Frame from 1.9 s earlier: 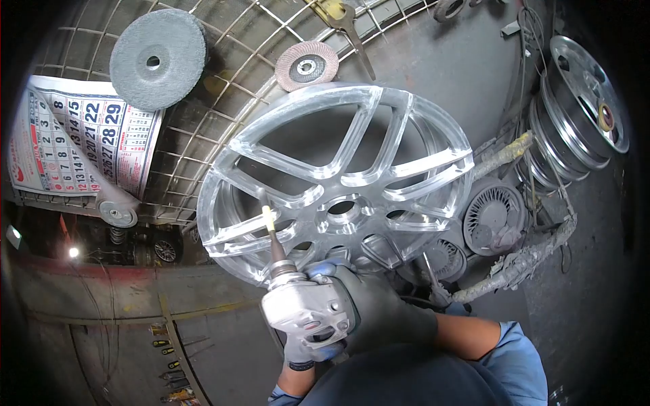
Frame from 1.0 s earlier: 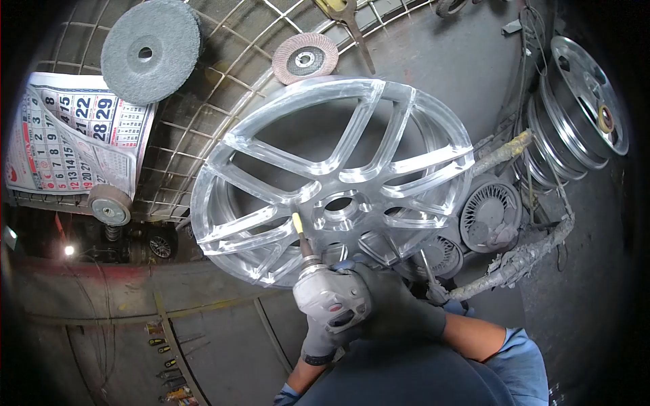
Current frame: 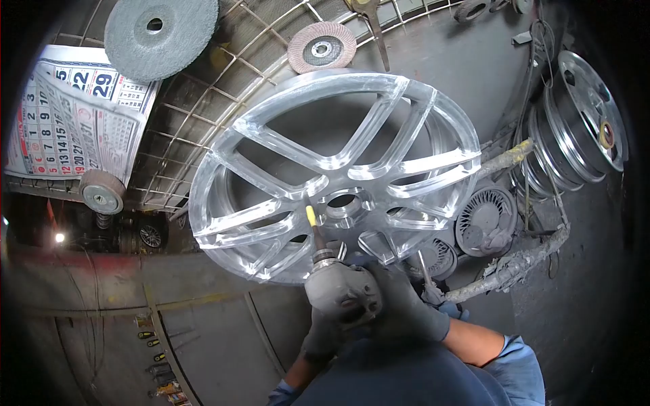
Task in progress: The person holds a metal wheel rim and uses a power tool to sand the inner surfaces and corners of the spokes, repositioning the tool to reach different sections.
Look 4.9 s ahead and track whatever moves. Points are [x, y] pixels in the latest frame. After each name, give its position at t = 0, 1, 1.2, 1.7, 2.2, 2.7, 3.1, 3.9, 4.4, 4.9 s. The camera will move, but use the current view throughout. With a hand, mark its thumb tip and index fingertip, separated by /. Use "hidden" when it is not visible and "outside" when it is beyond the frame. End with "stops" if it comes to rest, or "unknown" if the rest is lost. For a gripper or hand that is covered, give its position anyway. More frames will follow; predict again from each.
angle grinder with sanding bit: [340, 289] [341, 282] [346, 283] [348, 276] [332, 296] [336, 293] [352, 275] [352, 283] [350, 284] [351, 291]
left hand: [364, 326]/[355, 288] [375, 328]/[364, 288] [376, 326]/[366, 285] [378, 322]/[370, 284] [363, 328]/[347, 289] [360, 321]/[346, 285] [381, 317]/[371, 279] [369, 328]/[353, 270] [364, 332]/[345, 262] [359, 346]/[338, 269]
right hand: [342, 328]/[355, 262] [345, 328]/[342, 272] [348, 328]/[340, 277] [347, 320]/[346, 270] [337, 339]/[335, 268] [341, 341]/[339, 268] [350, 326]/[351, 270] [350, 320]/[343, 275] [344, 322]/[338, 283] [345, 332]/[335, 293]

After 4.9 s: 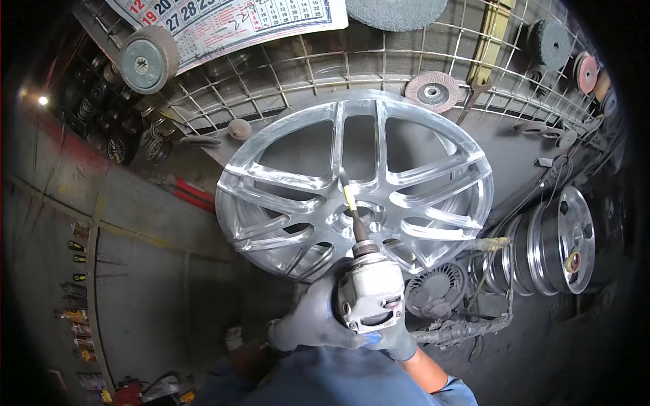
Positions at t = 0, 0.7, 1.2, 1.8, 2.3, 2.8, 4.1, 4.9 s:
angle grinder with sanding bit: [372, 289] [369, 282] [379, 278] [388, 273] [400, 263] [399, 271] [387, 278] [404, 286]
left hand: [373, 340]/[365, 266] [361, 330]/[367, 263] [365, 329]/[371, 265] [373, 324]/[372, 271] [388, 313]/[381, 262] [391, 322]/[369, 266] [352, 323]/[368, 264] [357, 328]/[376, 267]
right hand: [344, 327]/[352, 287] [344, 314]/[354, 283] [350, 318]/[372, 279] [355, 321]/[372, 285] [363, 305]/[385, 267] [363, 310]/[380, 275] [353, 312]/[374, 284] [370, 312]/[394, 286]

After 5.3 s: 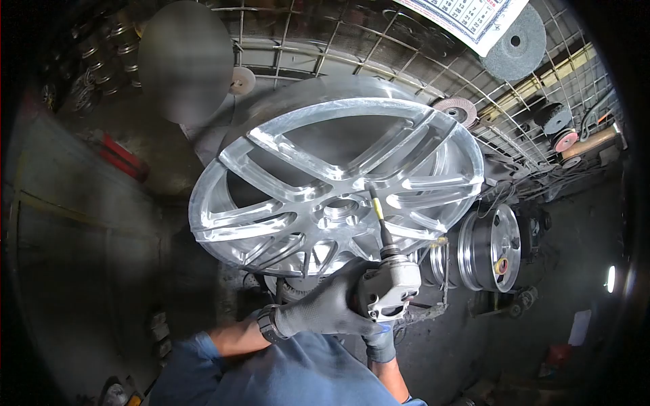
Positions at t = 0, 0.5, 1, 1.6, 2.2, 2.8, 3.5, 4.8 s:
angle grinder with sanding bit: [392, 284] [390, 286] [385, 289] [398, 287] [442, 288] [442, 288] [391, 281] [390, 287]
left hand: [379, 329]/[382, 270] [381, 331]/[381, 272] [378, 332]/[378, 273] [389, 332]/[390, 273] [421, 347]/[440, 263] [417, 349]/[438, 265] [379, 329]/[386, 265] [381, 328]/[384, 271]
right hand: [350, 316]/[371, 286] [347, 315]/[368, 285] [344, 319]/[363, 288] [359, 318]/[377, 286] [395, 306]/[413, 276] [402, 302]/[417, 272] [357, 307]/[379, 276] [355, 314]/[374, 284]

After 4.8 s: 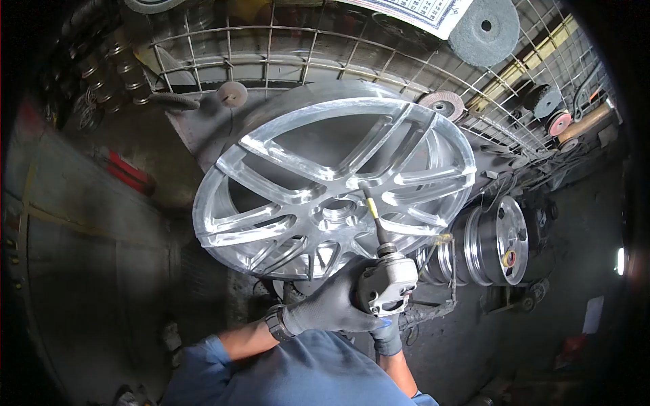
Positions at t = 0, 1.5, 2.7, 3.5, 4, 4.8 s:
angle grinder with sanding bit: [389, 281] [390, 279] [378, 271] [392, 282] [409, 274] [383, 271]
left hand: [381, 322]/[381, 266] [383, 325]/[390, 260] [384, 318]/[377, 265] [402, 331]/[393, 272] [416, 330]/[403, 258] [386, 315]/[382, 265]
right hand: [356, 311]/[374, 280] [356, 309]/[377, 277] [352, 313]/[366, 264] [371, 324]/[380, 293] [386, 320]/[418, 256] [362, 309]/[384, 260]

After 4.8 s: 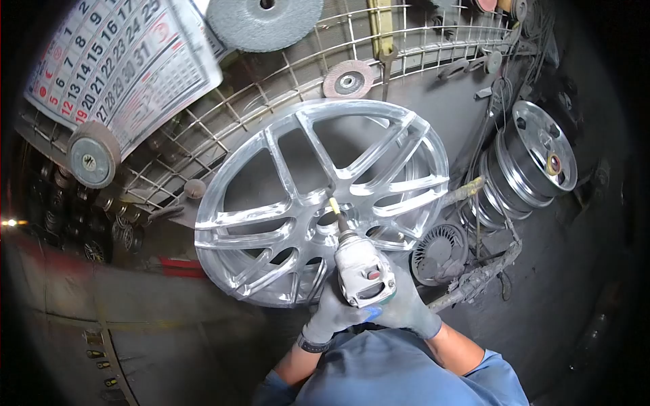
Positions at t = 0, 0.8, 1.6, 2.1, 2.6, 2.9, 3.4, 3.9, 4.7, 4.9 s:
angle grinder with sanding bit: [363, 268] [372, 265] [407, 244] [406, 247] [400, 267] [378, 262] [377, 272] [376, 265] [389, 259] [388, 267]
left hand: [375, 310]/[366, 261] [372, 318]/[363, 254] [368, 331]/[355, 239] [369, 335]/[360, 238] [370, 350]/[363, 248] [358, 337]/[356, 243] [353, 345]/[354, 243] [361, 337]/[357, 240] [368, 332]/[357, 238] [368, 333]/[361, 246]
right hand: [351, 310]/[361, 256] [361, 306]/[368, 269] [395, 308]/[415, 243] [393, 307]/[412, 245] [373, 310]/[397, 248] [357, 307]/[380, 246] [348, 304]/[371, 242] [356, 297]/[382, 225] [372, 304]/[391, 241] [374, 311]/[390, 260]

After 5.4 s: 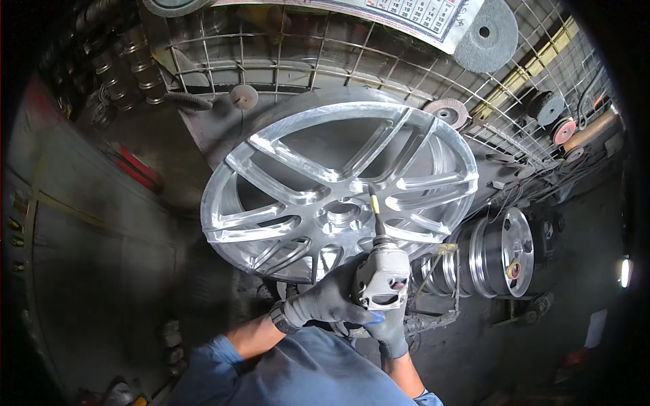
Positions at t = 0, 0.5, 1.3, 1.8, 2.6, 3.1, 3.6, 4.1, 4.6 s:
angle grinder with sanding bit: [384, 274] [384, 275] [369, 288] [393, 289] [379, 274] [359, 282] [354, 270] [345, 282] [360, 283]
left hand: [376, 323]/[382, 259] [379, 322]/[380, 259] [378, 329]/[372, 271] [380, 277]/[386, 256] [379, 297]/[363, 252] [353, 286]/[354, 266] [345, 303]/[341, 267] [349, 319]/[346, 286] [368, 314]/[363, 298]
right hand: [353, 305]/[369, 277] [357, 305]/[368, 275] [359, 320]/[368, 272] [395, 320]/[422, 254] [391, 315]/[398, 248] [359, 324]/[371, 266] [363, 313]/[384, 262] [349, 318]/[363, 269] [357, 319]/[370, 268]

